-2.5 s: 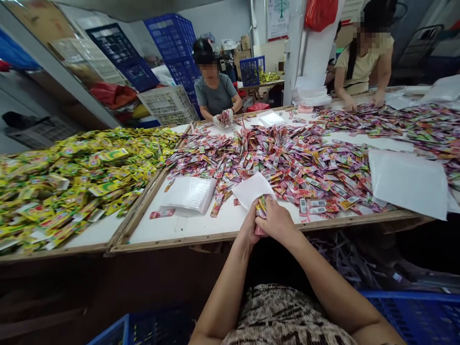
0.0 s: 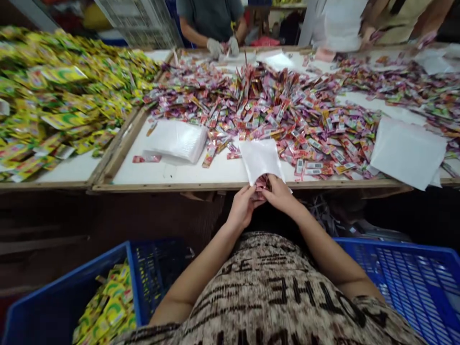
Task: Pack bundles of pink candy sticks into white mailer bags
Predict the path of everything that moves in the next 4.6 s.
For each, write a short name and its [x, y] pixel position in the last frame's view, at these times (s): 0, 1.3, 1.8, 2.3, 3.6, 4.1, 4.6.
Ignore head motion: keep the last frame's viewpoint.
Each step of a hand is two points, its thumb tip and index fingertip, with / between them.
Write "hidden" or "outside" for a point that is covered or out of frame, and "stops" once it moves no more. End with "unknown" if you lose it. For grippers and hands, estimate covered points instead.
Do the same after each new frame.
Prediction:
white bubble mailer bag: [261, 160] [252, 170] [254, 180] [253, 174] [246, 171] [240, 173] [245, 175]
left hand: [260, 188]/[260, 188] [264, 198]/[260, 203] [264, 173]/[267, 165] [248, 203]/[255, 188] [239, 183]/[236, 191] [234, 180]/[226, 185] unknown

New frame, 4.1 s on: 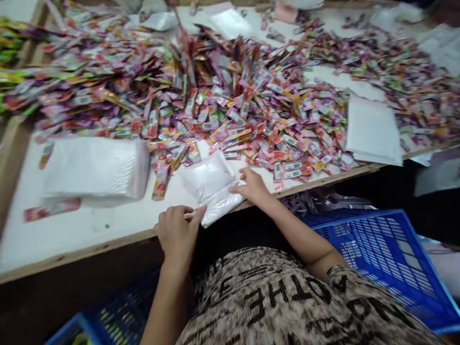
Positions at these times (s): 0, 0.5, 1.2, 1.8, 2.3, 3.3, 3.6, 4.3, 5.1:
white bubble mailer bag: [213, 186] [218, 194] [429, 64] [429, 64] [429, 64] [429, 64] [429, 64] [429, 64] hidden
bundle of pink candy sticks: hidden hidden hidden [257, 155] [268, 169] [263, 172] [229, 177] [212, 189] [206, 192]
right hand: [232, 190]/[237, 173] [248, 212]/[260, 202] [308, 137]/[310, 135] [288, 167]/[286, 164] [279, 177]/[271, 174] [273, 173]/[269, 167] [247, 187]/[239, 179] [292, 131]/[295, 126] [270, 91]/[275, 85]

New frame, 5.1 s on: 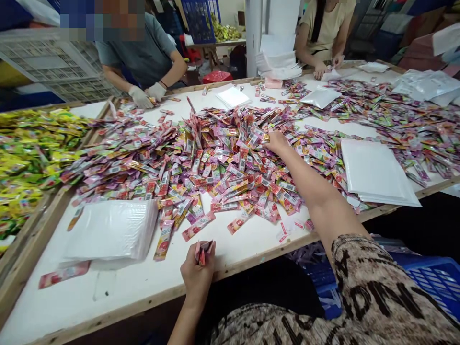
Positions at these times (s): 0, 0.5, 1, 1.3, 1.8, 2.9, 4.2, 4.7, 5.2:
bundle of pink candy sticks: [203, 252] [204, 250] [201, 249] [202, 249] [202, 251] [218, 245] [172, 260] [167, 255] [170, 255]
left hand: [213, 243]/[207, 245] [213, 244]/[208, 244] [212, 242]/[207, 241] [213, 242]/[207, 240] [210, 244]/[206, 243] [223, 248]/[225, 230] [180, 247]/[184, 248] [178, 244]/[179, 250] [179, 243]/[184, 238]
right hand: [264, 145]/[267, 139] [279, 179]/[276, 174] [307, 164]/[315, 163] [329, 219]/[328, 216] [282, 200]/[289, 195] [220, 241]/[214, 227] [262, 147]/[267, 126] [215, 122]/[212, 114] [265, 124]/[262, 119]

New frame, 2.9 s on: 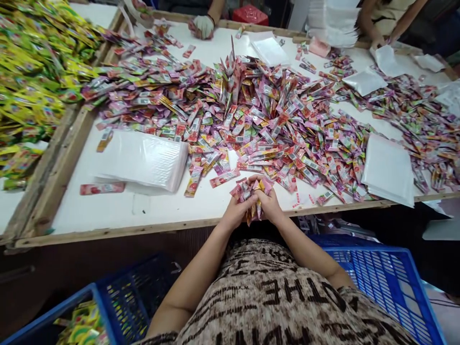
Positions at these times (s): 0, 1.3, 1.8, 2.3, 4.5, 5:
bundle of pink candy sticks: [251, 195] [207, 198] [203, 193] [205, 194] [220, 182] [219, 182]
left hand: [258, 196]/[256, 185] [215, 189]/[215, 191] [212, 186]/[211, 192] [212, 186]/[215, 184] [223, 176]/[226, 174] [225, 176]/[228, 175]
right hand: [253, 192]/[248, 180] [298, 120]/[310, 98] [255, 77]/[253, 67] [308, 95]/[306, 89] [260, 128]/[265, 125] [260, 129]/[262, 124]

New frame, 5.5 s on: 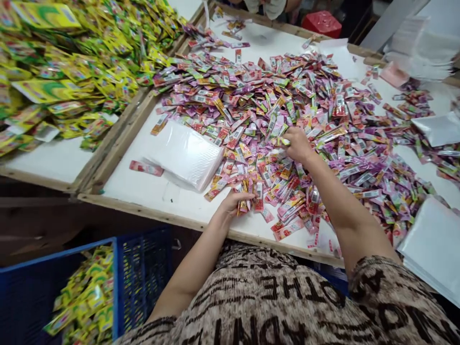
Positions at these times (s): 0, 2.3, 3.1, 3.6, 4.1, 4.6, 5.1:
bundle of pink candy sticks: [245, 198] [198, 209] [196, 209] [231, 200] [234, 210] [232, 211] [230, 211]
left hand: [254, 196]/[254, 190] [202, 211]/[207, 204] [201, 209]/[207, 198] [242, 207]/[245, 200] [246, 213]/[246, 203] [245, 215]/[244, 203] [243, 215]/[242, 205]

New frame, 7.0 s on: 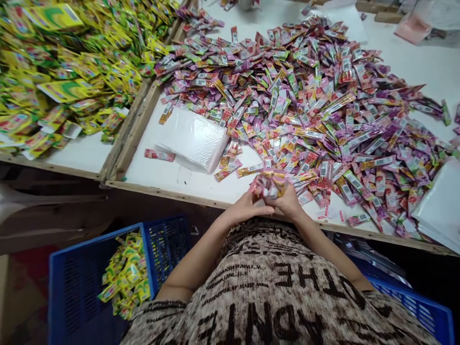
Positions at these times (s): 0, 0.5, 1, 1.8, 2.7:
bundle of pink candy sticks: [269, 187] [304, 193] [287, 195] [265, 173] [267, 172]
white bubble mailer bag: [192, 138] [192, 138] [192, 135] hidden [235, 165]
left hand: [271, 207]/[270, 182] [302, 147]/[294, 130] [212, 148]/[210, 136] unknown
right hand: [263, 198]/[267, 184] [299, 197]/[306, 180] [280, 205]/[279, 186] [269, 182]/[267, 172] [269, 178]/[269, 170]

